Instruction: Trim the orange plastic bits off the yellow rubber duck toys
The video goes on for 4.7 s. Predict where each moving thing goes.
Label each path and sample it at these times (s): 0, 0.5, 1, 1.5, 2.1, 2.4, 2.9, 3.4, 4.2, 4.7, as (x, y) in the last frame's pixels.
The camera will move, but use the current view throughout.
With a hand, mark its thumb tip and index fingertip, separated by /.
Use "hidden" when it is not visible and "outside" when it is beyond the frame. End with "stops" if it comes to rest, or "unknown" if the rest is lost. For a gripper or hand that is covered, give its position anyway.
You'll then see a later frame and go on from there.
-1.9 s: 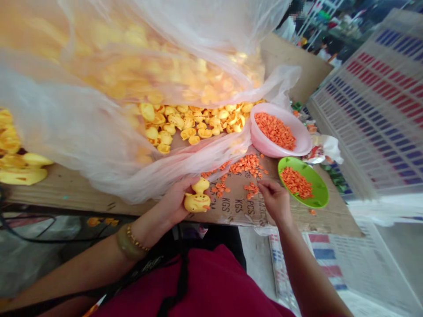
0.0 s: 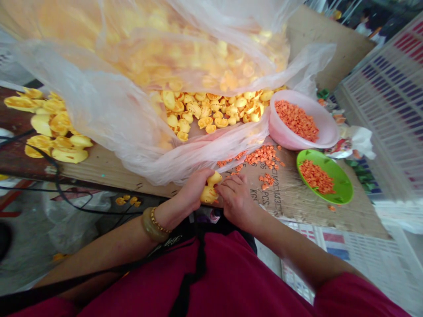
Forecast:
yellow duck toy shell: hidden hidden hidden (199, 163) (210, 179) (209, 185) (196, 177) (206, 179) (201, 183) (205, 184)
small orange plastic piece: hidden hidden hidden hidden hidden hidden hidden (218, 180) (213, 187) hidden
right hand: (222, 193)/(214, 195) (220, 192)/(213, 192) (222, 120)/(218, 124) (198, 166)/(195, 163) (254, 163)/(251, 166) (262, 163)/(257, 163) (254, 159)/(251, 158) (221, 181)/(219, 181) (215, 187)/(209, 193) (213, 200)/(210, 199)

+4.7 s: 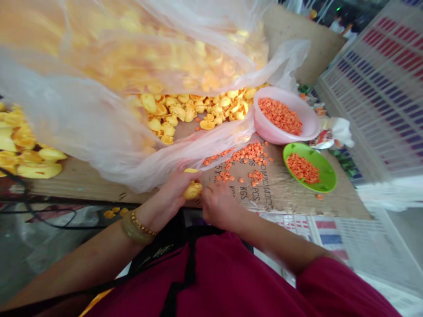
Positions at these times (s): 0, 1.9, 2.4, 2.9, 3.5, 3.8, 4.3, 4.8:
yellow duck toy shell: (208, 123) (208, 123) (204, 124) (186, 176) (191, 195) (195, 191) stops
right hand: (202, 202)/(200, 202) (208, 197)/(200, 201) (204, 122)/(204, 122) (188, 181)/(188, 184) (234, 170)/(230, 168) (228, 173)/(226, 175) (231, 179)/(231, 180) (236, 180)/(231, 179)

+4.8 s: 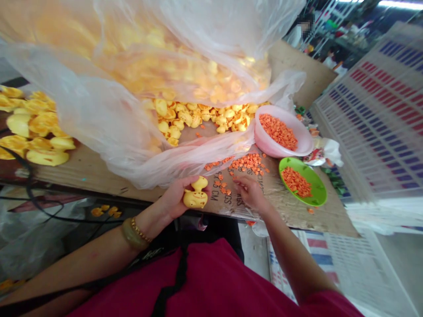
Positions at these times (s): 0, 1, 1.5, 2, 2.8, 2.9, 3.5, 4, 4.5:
yellow duck toy shell: (196, 195) (211, 190) (206, 190) (200, 189) (201, 189) (203, 189) (203, 178) (197, 186) (196, 193)
small orange plastic piece: hidden (228, 191) (215, 194) (210, 193) (208, 199) (209, 198) hidden hidden hidden
small orange plastic piece: hidden hidden hidden hidden hidden hidden hidden (221, 175) (204, 191)
left hand: (202, 178)/(208, 180) (212, 179)/(219, 180) (207, 178)/(210, 179) (201, 175)/(204, 176) (208, 172)/(205, 177) (210, 171)/(207, 176) (211, 164)/(209, 168) (202, 171)/(210, 174) (204, 178)/(205, 182)
right hand: (236, 186)/(231, 185) (230, 189)/(226, 193) (221, 197)/(211, 198) (210, 194)/(208, 198) (213, 203)/(212, 209) (216, 203)/(214, 208) (226, 178)/(227, 187) (223, 174)/(220, 176) (207, 195)/(201, 199)

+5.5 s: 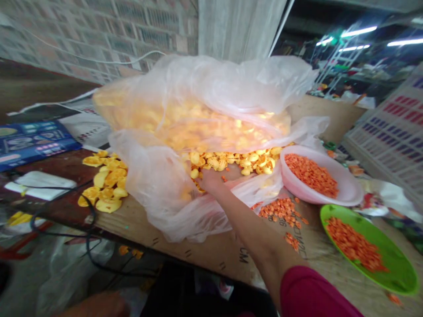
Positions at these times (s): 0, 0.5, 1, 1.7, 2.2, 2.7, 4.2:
yellow duck toy shell: hidden (236, 215) (224, 217) (239, 212) (244, 222) (225, 195) (237, 262)
yellow duck toy shell: hidden (233, 194) (227, 208) (241, 210) (250, 216) (238, 213) (238, 213)
right hand: (196, 178)/(199, 175) (242, 203)/(231, 208) (279, 219)/(266, 209) (289, 201)/(282, 196) (288, 196)/(285, 194) (275, 195)/(275, 192) (285, 240)/(280, 236)

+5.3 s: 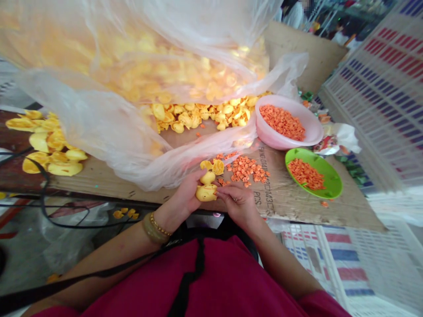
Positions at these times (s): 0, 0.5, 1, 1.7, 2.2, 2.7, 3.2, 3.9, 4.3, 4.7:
yellow duck toy shell: (207, 188) (203, 191) (199, 195) (205, 199) (192, 199) (203, 198) (203, 195) (200, 194) (198, 192) (194, 192)
small orange plastic piece: (217, 191) (213, 194) (208, 198) hidden hidden hidden hidden hidden hidden hidden
left hand: (210, 171)/(216, 170) (209, 175)/(211, 177) unknown
right hand: (219, 193)/(212, 196) (215, 195)/(205, 196) (213, 199)/(209, 203) (215, 199)/(213, 207) (205, 209)/(196, 208) (214, 207)/(209, 205) (217, 204)/(207, 204) (212, 199)/(209, 204) (206, 201)/(202, 200) (206, 194)/(202, 201)

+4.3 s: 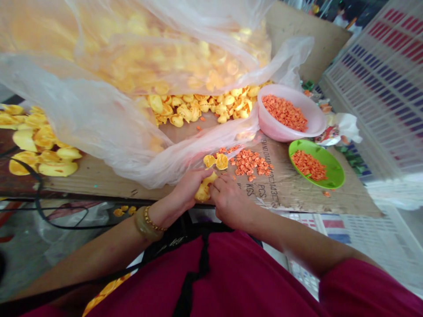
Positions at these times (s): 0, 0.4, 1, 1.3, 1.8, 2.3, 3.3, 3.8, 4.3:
right hand: (213, 197)/(209, 195) (214, 190)/(209, 197) (213, 193)/(208, 195) (209, 198)/(203, 194) (217, 192)/(212, 190) (216, 186)/(213, 192) (217, 207)/(218, 199) (295, 191)/(287, 191) (259, 172)/(255, 171)

